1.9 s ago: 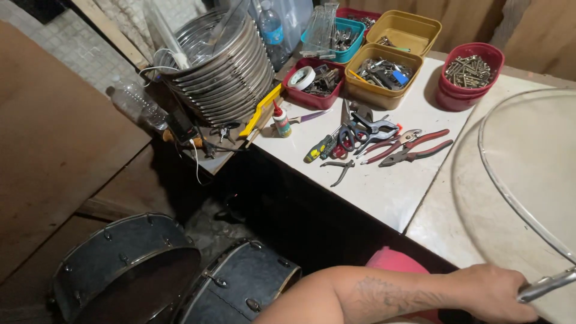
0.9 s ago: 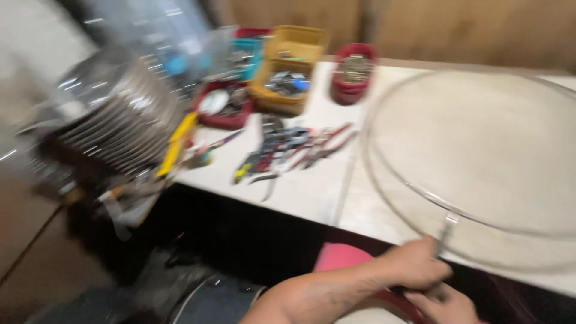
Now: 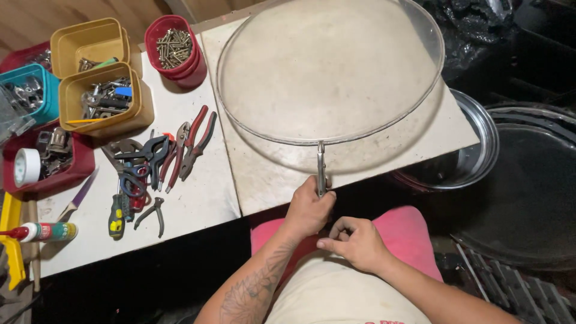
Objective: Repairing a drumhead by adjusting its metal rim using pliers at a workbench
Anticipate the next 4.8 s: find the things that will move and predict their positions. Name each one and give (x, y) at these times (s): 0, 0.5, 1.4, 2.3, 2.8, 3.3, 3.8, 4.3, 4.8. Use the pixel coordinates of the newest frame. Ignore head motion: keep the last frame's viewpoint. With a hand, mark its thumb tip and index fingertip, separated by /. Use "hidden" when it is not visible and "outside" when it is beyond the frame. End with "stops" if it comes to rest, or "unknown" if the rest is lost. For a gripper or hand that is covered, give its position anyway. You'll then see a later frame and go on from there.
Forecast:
silver locking pliers: (321, 173) (327, 177) (331, 180) (337, 193) (335, 193) (338, 198) (345, 195) (338, 180) (335, 180)
left hand: (330, 193)/(328, 188) (337, 195)/(333, 193) (348, 198)/(338, 188) (327, 176)/(345, 198) (322, 177)/(336, 202) (321, 183)/(335, 203) (334, 193)/(342, 204) (327, 188)/(333, 195) (322, 190)/(325, 193)
right hand: (319, 244)/(335, 243) (320, 240)/(342, 245) (332, 235)/(345, 246) (334, 233)/(341, 247) (333, 236)/(344, 243) (337, 231)/(352, 240) (351, 227)/(360, 221) (363, 217)/(371, 212) (382, 193)/(380, 231)

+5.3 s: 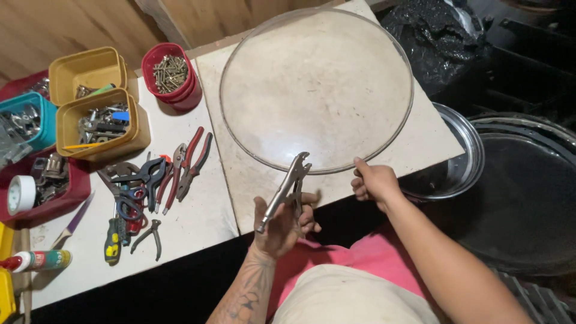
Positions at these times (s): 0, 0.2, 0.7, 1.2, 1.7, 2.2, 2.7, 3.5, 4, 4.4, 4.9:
clear drumhead with metal rim: (317, 90) (315, 89) (311, 96) (320, 111) (325, 100) (328, 95) (325, 94) (320, 97) (349, 92) (346, 94) (345, 94)
silver locking pliers: (288, 189) (293, 196) (287, 208) (298, 221) (303, 215) (307, 212) (306, 212) (307, 213) (298, 203) (305, 206) (305, 208)
left hand: (254, 199)/(316, 197) (276, 216)/(318, 197) (291, 235)/(308, 202) (298, 263)/(309, 228) (305, 252)/(312, 220) (309, 247)/(314, 218) (307, 245)/(312, 209) (308, 246)/(316, 207) (298, 236)/(309, 204) (305, 240)/(314, 203) (303, 242)/(316, 203)
right hand: (356, 162)/(354, 176) (348, 155)/(350, 174) (352, 163)/(366, 188) (355, 180)/(347, 197) (354, 170)/(347, 184) (348, 169)/(340, 182) (342, 172)/(334, 183) (323, 184)/(320, 187) (344, 179)/(337, 182) (335, 180)/(332, 180) (327, 183)/(325, 182)

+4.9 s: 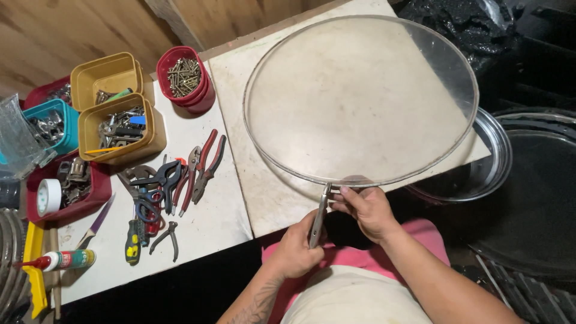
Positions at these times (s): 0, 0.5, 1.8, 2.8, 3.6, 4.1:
clear drumhead with metal rim: (361, 101) (358, 102) (355, 116) (357, 125) (360, 124) (363, 125)
left hand: (317, 252)/(330, 210) (316, 252)/(330, 211) (314, 248)/(318, 213) (323, 224)/(340, 198) (324, 227)/(343, 206) (328, 228)/(341, 219)
right hand: (342, 189)/(339, 188) (337, 191)/(334, 190) (342, 203)/(328, 196) (347, 216)/(331, 204) (351, 217)/(337, 204) (355, 216)/(339, 203)

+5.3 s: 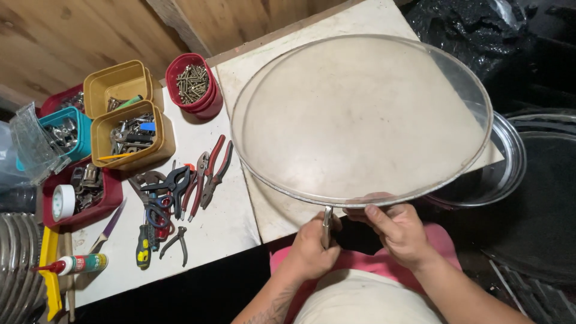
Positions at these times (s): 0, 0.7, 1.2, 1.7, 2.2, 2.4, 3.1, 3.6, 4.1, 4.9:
clear drumhead with metal rim: (362, 120) (359, 126) (358, 128) (360, 129) (360, 128) (360, 126) (354, 127) (351, 117) (346, 112) (348, 111)
left hand: (332, 245)/(338, 232) (333, 239)/(340, 217) (333, 238)/(353, 212) (333, 236)/(356, 214) (332, 237)/(351, 218) (334, 235)/(347, 222) (334, 235)/(341, 229) (329, 248)/(325, 240) (322, 248)/(322, 238) (321, 247)/(318, 242)
right hand: (367, 208)/(355, 205) (355, 215)/(340, 211) (357, 218)/(342, 213) (358, 218)/(342, 212) (359, 217)/(343, 212) (357, 216)/(343, 210) (349, 217)/(340, 210) (345, 204)/(337, 203) (335, 204)/(327, 201) (343, 203)/(335, 202)

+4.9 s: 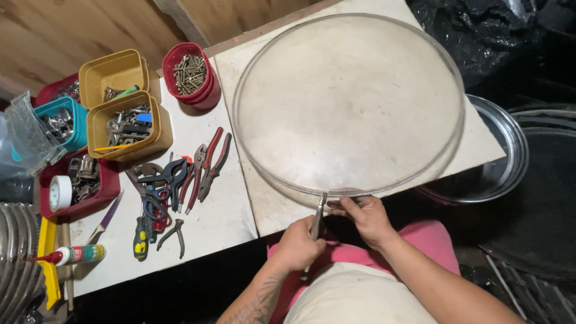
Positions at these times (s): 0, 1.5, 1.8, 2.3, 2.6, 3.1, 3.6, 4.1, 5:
clear drumhead with metal rim: (349, 104) (370, 126) (370, 126) (371, 125) (371, 125) (367, 126) (365, 126) (363, 124) (382, 112)
silver locking pliers: (318, 221) (332, 230) (333, 229) (331, 230) (332, 228) (335, 229) (336, 228) (336, 226) (277, 198)
left hand: (319, 242)/(317, 237) (333, 233)/(357, 214) (336, 236)/(364, 217) (335, 236)/(337, 237) (338, 229)/(354, 220) (340, 226)/(359, 212) (346, 223)/(360, 210) (344, 226)/(351, 219) (284, 214)/(265, 191)
right hand: (342, 199)/(334, 197) (358, 224)/(342, 213) (359, 224)/(342, 210) (352, 224)/(347, 210) (354, 222)/(341, 209) (351, 223)/(340, 211) (346, 224)/(342, 207) (345, 219)/(342, 207) (408, 205)/(409, 208)

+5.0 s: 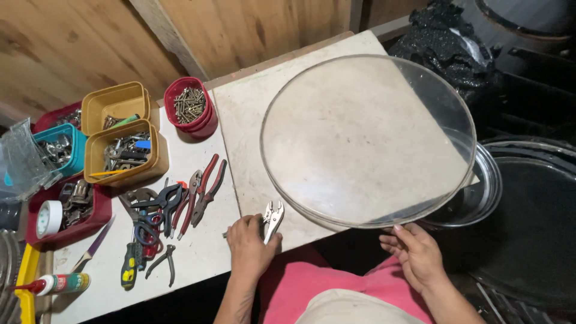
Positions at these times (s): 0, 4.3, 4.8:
silver locking pliers: (271, 221) (297, 242) (300, 245)
left hand: (278, 237)/(259, 215) (298, 279)/(306, 246) (301, 283)/(306, 247)

